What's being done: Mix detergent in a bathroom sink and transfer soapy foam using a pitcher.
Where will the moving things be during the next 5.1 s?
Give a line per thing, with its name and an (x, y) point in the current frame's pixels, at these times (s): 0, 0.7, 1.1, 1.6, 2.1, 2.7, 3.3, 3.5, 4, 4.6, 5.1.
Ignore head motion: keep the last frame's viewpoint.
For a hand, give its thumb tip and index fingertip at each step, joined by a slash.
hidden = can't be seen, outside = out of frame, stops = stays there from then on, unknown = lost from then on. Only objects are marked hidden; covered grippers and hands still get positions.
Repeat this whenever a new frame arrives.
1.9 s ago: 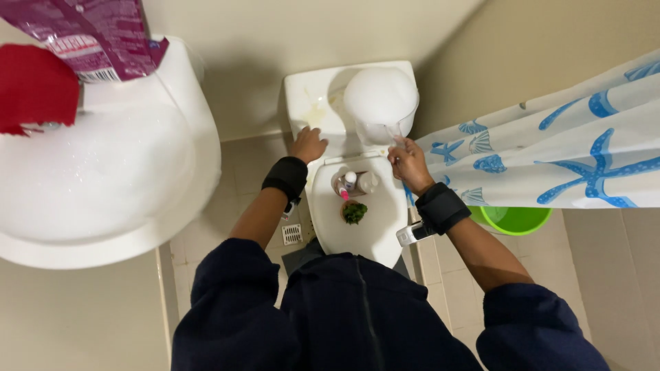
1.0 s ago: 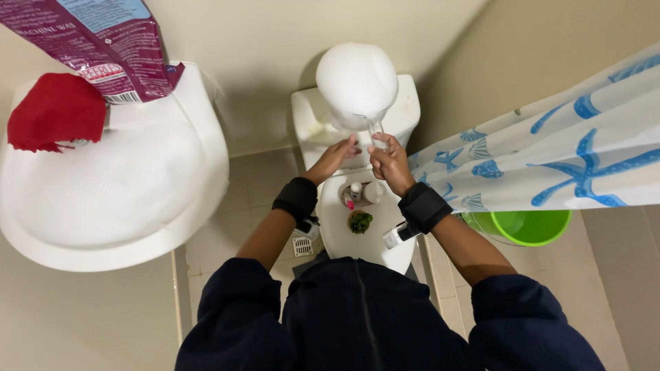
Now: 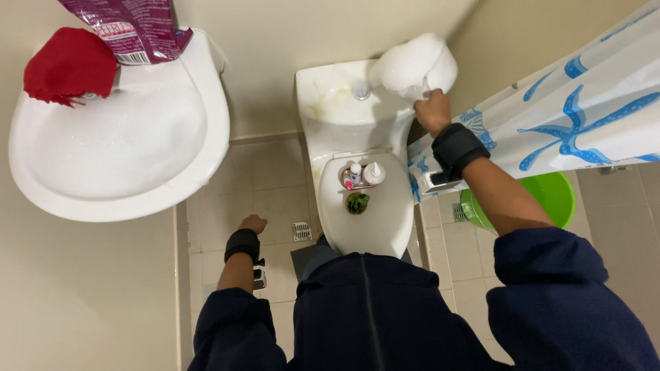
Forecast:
clear plastic pitcher: (419, 68) (436, 62) (446, 82) (432, 100) (467, 78) (418, 97) (448, 96) (423, 103) (431, 110) (497, 187) (465, 229)
left hand: (269, 218)/(261, 225) (267, 233)/(261, 234) (267, 242)/(265, 240) (361, 153)/(357, 155) (313, 195)/(309, 197) (300, 222)/(298, 224) (306, 230)/(302, 230) (307, 228)/(305, 226) (306, 235)/(304, 234) (341, 260)/(337, 260) (326, 305)/(311, 287)
right hand: (418, 103)/(426, 95) (430, 94)/(431, 98) (452, 121)/(455, 112) (432, 142)/(439, 130) (455, 116)/(463, 108) (429, 112)/(430, 119) (440, 137)/(447, 125) (424, 142)/(433, 130) (453, 136)/(449, 139) (510, 223)/(506, 223) (489, 266)/(482, 257)

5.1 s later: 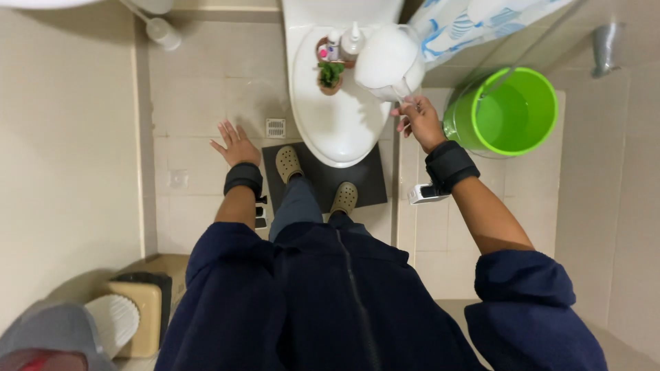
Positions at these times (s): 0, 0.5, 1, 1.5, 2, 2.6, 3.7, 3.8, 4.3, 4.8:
clear plastic pitcher: (390, 63) outside outside outside outside outside outside outside outside outside
left hand: (250, 147)/(238, 126) (184, 115)/(153, 89) (123, 32)/outside outside outside outside outside outside outside outside
right hand: (403, 107)/(401, 103) (318, 55)/(321, 38) outside outside outside outside outside outside outside outside

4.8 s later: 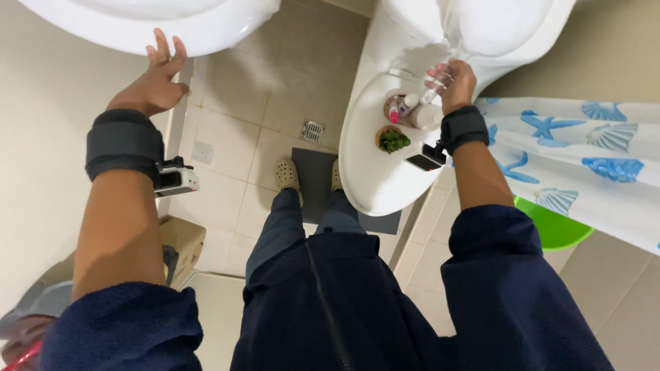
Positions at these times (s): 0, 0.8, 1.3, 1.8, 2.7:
clear plastic pitcher: (495, 25) (531, 78) (484, 158) (448, 191) (422, 197)
left hand: (184, 89)/(182, 40) (177, 69)/(184, 18) unknown
right hand: (457, 58)/(449, 57) (493, 112)/(498, 118) (471, 191)/(467, 194) (447, 215)/(445, 219) (435, 223)/(439, 224)

